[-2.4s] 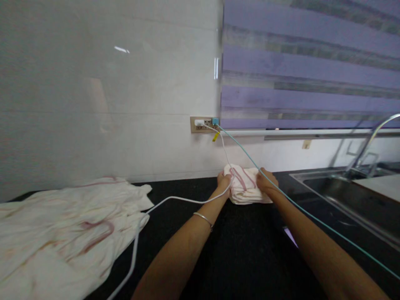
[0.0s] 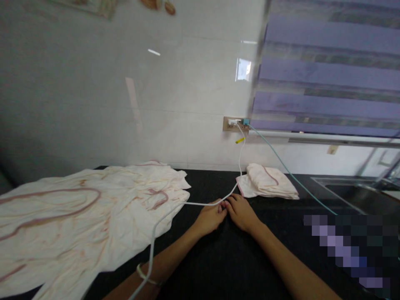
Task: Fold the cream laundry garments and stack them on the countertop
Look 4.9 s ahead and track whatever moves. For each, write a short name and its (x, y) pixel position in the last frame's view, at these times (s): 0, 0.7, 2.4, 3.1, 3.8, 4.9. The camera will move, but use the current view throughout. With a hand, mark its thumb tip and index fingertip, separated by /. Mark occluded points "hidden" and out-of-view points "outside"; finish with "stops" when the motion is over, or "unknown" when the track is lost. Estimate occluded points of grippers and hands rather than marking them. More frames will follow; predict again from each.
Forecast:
cream pants with pink cuffs: (141, 225) (141, 225) hidden (166, 224) (183, 216) (202, 218)
right hand: (226, 203)/(223, 202) (223, 204)/(221, 208) (225, 209)/(227, 213) (224, 212)/(221, 214) (246, 189)/(243, 189) (237, 189)/(228, 190)

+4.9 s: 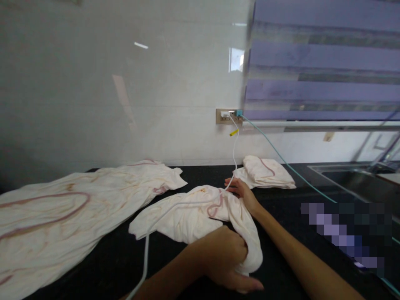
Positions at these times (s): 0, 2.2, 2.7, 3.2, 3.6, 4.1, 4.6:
cream pants with pink cuffs: (200, 213) (236, 235) (249, 218) (247, 221) (251, 223) (245, 232) (239, 215)
left hand: (257, 294)/(234, 267) (208, 199)/(212, 194) unknown
right hand: (233, 182)/(224, 184) (220, 228)/(221, 223) (213, 220)/(204, 213) (204, 228)/(209, 206) (220, 220)/(212, 209) (226, 194)/(225, 196) (220, 190)/(218, 198)

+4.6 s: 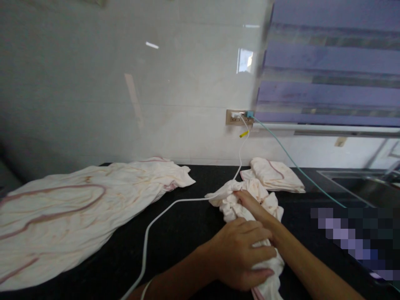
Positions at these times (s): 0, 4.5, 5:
cream pants with pink cuffs: (250, 215) hidden (229, 202)

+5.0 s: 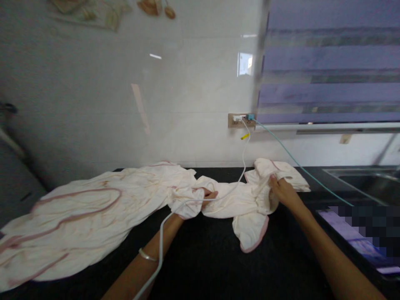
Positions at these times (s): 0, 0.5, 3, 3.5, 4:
cream pants with pink cuffs: (234, 202) (237, 202) (231, 215) (231, 214) (234, 212)
right hand: (270, 178)/(270, 185) (257, 207)/(264, 196) (263, 199)/(268, 195) (265, 195)/(269, 194) (265, 195)/(269, 193)

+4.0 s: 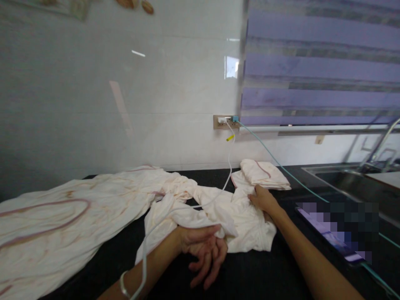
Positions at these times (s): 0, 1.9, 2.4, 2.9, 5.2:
cream pants with pink cuffs: (219, 217) (244, 226) (261, 226) (267, 223) (259, 225)
left hand: (224, 225)/(225, 269) (349, 273)/(329, 252) outside outside/(393, 269) unknown
right hand: (250, 196)/(254, 194) (276, 187)/(275, 187) (306, 193)/(308, 193) (312, 195)/(314, 195) (262, 211)/(262, 198)

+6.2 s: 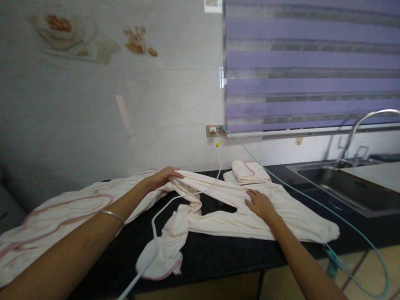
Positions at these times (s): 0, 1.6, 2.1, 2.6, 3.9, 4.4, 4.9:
left hand: (184, 179)/(185, 179) (214, 197)/(209, 193) unknown

